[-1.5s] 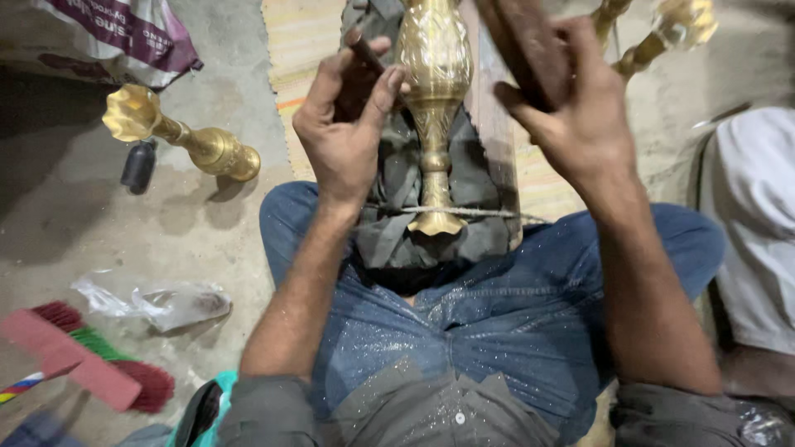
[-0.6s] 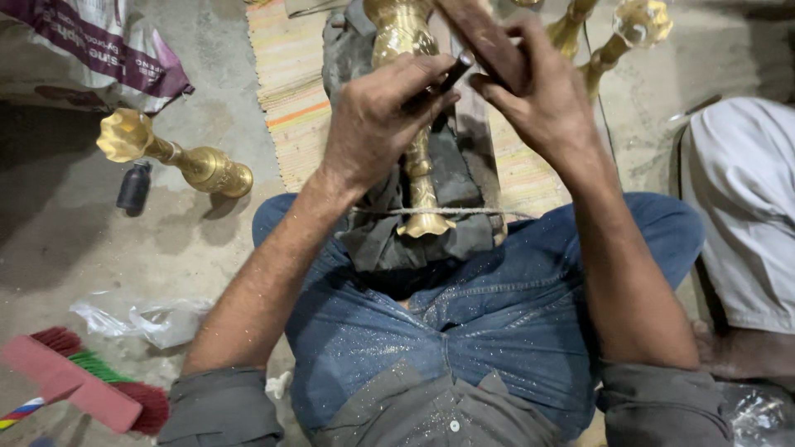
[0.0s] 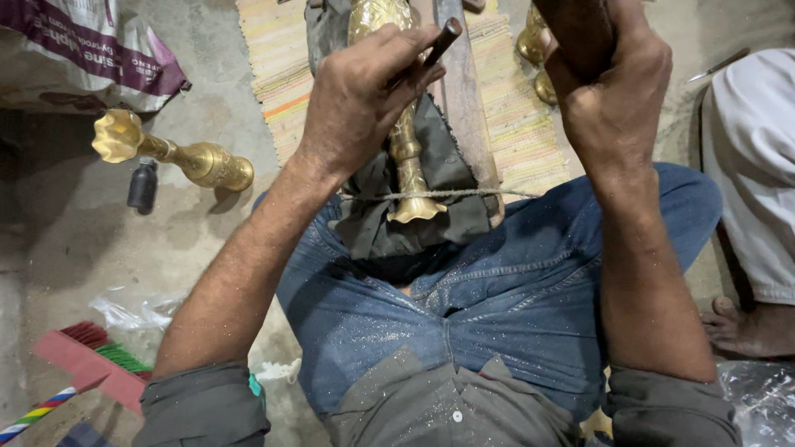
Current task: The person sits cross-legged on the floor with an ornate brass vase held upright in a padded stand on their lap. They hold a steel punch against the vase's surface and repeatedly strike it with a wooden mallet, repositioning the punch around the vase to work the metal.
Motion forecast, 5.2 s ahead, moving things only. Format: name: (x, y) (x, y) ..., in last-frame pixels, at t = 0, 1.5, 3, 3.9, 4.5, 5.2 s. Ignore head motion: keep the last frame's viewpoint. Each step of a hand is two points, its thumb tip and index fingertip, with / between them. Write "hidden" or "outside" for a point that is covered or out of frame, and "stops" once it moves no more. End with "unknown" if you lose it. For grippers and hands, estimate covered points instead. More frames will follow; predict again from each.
steel punch: (437, 47) (434, 53) (440, 51) (439, 63) stops
wooden mallet bar: (579, 30) (518, 43) (587, 50) (606, 58) (565, 65) (547, 58)
left hand: (438, 72)/(437, 33) (437, 78)/(437, 41) (436, 80)/(440, 37) (435, 93)/(438, 46) (441, 94)/(441, 50) (442, 96)/(439, 51)
right hand: (555, 49)/(575, 8) (562, 74)/(564, 46) (558, 77)/(567, 68) (554, 70)/(579, 47) (593, 97)/(579, 57) (590, 89)/(592, 66)

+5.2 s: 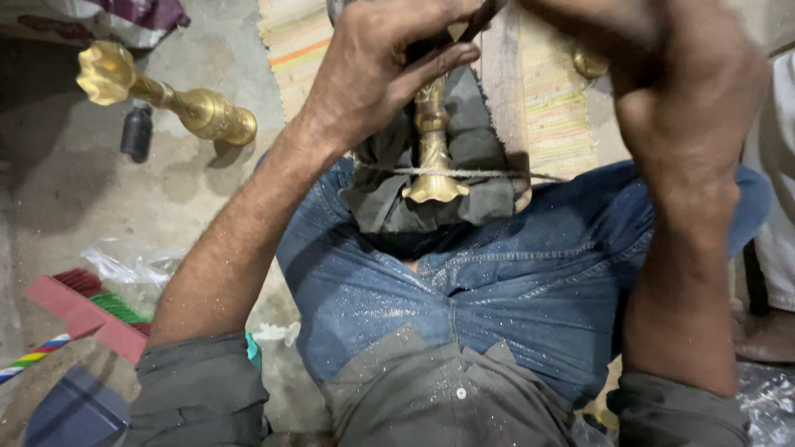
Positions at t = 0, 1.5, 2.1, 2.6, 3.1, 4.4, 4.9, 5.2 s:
steel punch: (477, 25) (347, 87) (408, 28) (415, 30) (413, 13) (413, 14) (411, 29) (410, 32)
wooden mallet bar: (596, 22) outside outside outside outside outside outside outside
ornate brass vase: (429, 62) (427, 41) (427, 28) stops
left hand: (473, 57)/(477, 3) (368, 99)/(352, 71) (431, 52)/(409, 4) (435, 55)/(415, 7) (433, 39)/outside (431, 48)/(404, 2) (426, 48)/(400, 11) (426, 49)/(412, 26)
right hand: (640, 63)/(649, 36) (448, 31)/outside (478, 2)/outside outside outside outside outside outside

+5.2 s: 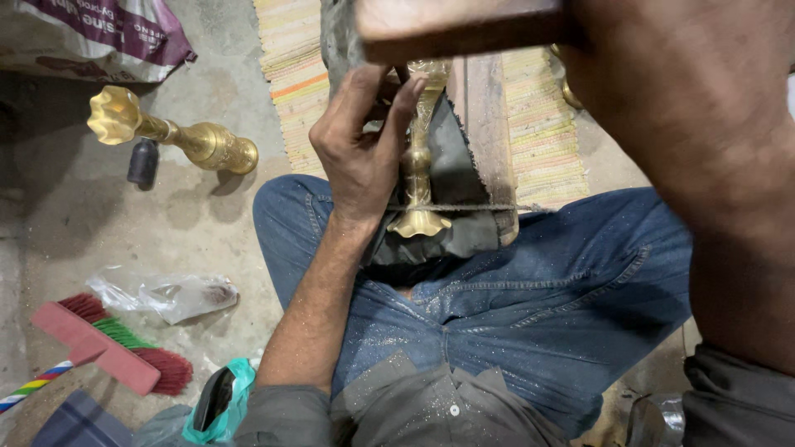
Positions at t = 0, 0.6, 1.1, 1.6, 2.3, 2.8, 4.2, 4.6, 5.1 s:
steel punch: (402, 73) (401, 86) (397, 89) (391, 80) (394, 77) (406, 83) hidden (407, 90) hidden
wooden mallet bar: (478, 25) (543, 25) (472, 39) (472, 34) (534, 38) hidden (483, 67) (528, 56) (492, 76)
left hand: (418, 88)/(404, 68) (423, 105)/(401, 71) (415, 104)/(393, 72) (412, 102)/(391, 69) (411, 102)/(392, 72) (420, 103)/(397, 69) (417, 112)/(393, 79) (421, 110)/(396, 82) (420, 112)/(400, 84)
right hand: (581, 23)/(581, 31) (545, 55)/(570, 58) (582, 24)/(588, 41) (548, 38)/(562, 26) (542, 43)/(563, 48) (564, 55)/(568, 73) (575, 80)/(582, 82) (594, 64)/(591, 61) (592, 66)/(586, 62)

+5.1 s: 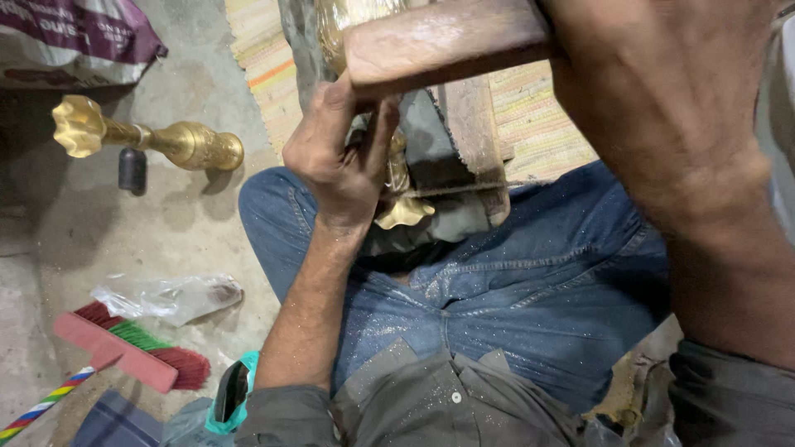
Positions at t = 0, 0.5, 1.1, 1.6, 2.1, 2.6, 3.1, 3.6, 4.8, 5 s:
steel punch: hidden hidden (268, 144) (389, 181) (414, 176) (327, 110) (282, 187) (317, 161) (387, 144) (389, 147)
wooden mallet bar: (462, 43) (469, 43) (548, 186) (526, 357) (526, 357) (526, 357) (526, 357) (526, 357) (416, 47) (394, 74)
ornate brass vase: (365, 37) (365, 37) (365, 37) (365, 37) (365, 37) (365, 37) (365, 37) (379, 56) (390, 93) (390, 93)
grey rope: (442, 190) (442, 190) (442, 190) (444, 177) (465, 150) (409, 76) (430, 132) stops
left hand: (395, 90)/(368, 62) (401, 96)/(367, 71) (279, 140)/(250, 128) (394, 182)/(396, 165) (446, 193)/(435, 158) (355, 89)/(342, 71) (300, 181)/(289, 159) (327, 163)/(317, 136) (408, 157)/(378, 136) (409, 157)/(382, 136)
right hand: (580, 17)/(572, 13) (609, 9)/(588, 2) (555, 229)/(565, 198) (484, 192)/(498, 164) (519, 135)/(543, 138) (462, 60)/(472, 52) (469, 206)/(478, 169) (437, 221)/(437, 206) (491, 33)/outside (502, 37)/(489, 0)

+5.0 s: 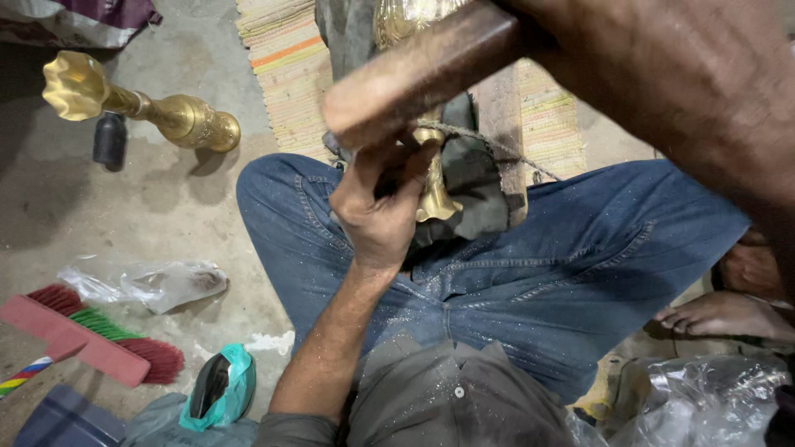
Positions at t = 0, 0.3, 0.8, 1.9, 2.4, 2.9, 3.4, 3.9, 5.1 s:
steel punch: (409, 140) (407, 137) (404, 135) (407, 133) (410, 136) (407, 125) (390, 132) (391, 128) (407, 127)
wooden mallet bar: (435, 68) (428, 48) (452, 60) (472, 46) (474, 68) (483, 40) (449, 54) (418, 55) (475, 56)
left hand: (427, 152)/(403, 129) (430, 151)/(405, 124) (426, 150)/(399, 123) (425, 149)/(401, 120) (423, 149)/(404, 119) (425, 149)/(405, 118) (414, 148)/(395, 122) (420, 147)/(394, 120) (421, 147)/(409, 114)
right hand: (534, 45)/(527, 9) (540, 34)/(546, 12) (560, 41)/(558, 25) (558, 58)/(547, 37) (560, 59)/(558, 38) (545, 65)/(552, 23) (549, 45)/(561, 27) (524, 54)/(537, 26) (568, 69)/(587, 40)

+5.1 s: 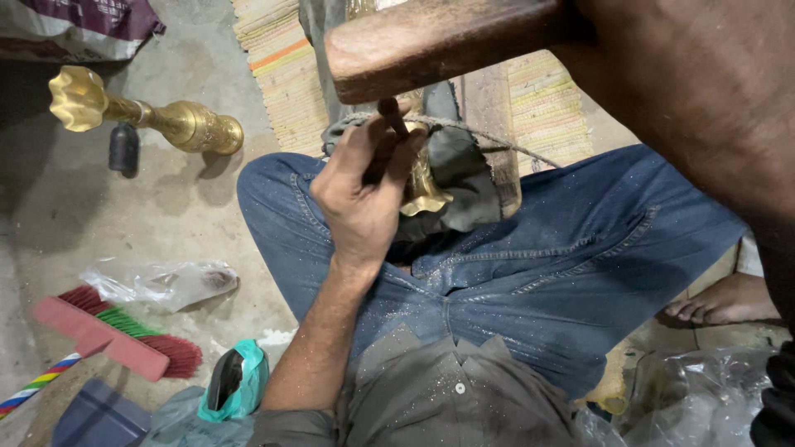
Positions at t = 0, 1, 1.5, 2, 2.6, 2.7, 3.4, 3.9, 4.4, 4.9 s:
steel punch: (396, 120) (353, 137) (425, 111) (431, 101) (426, 102) (429, 110) (429, 110) (431, 106) (428, 106) (429, 116)
wooden mallet bar: (460, 43) (469, 65) (497, 34) (510, 19) outside (499, 50) (504, 47) (574, 8) (522, 28) (506, 52)
left hand: (413, 141)/(397, 107) (384, 144)/(358, 125) (428, 139)/(421, 99) (440, 140)/(431, 102) (436, 142)/(424, 99) (438, 142)/(424, 117) (436, 141)/(427, 101) (435, 145)/(427, 109) stops
right hand: (562, 51)/(581, 19) (556, 67)/(549, 12) (542, 38)/(556, 9) (554, 40)/(577, 31) (529, 57)/(554, 26) (552, 56)/(567, 20) (552, 60)/(568, 11) (534, 65)/(565, 40) (556, 60)/(567, 33) (555, 70)/(571, 21)

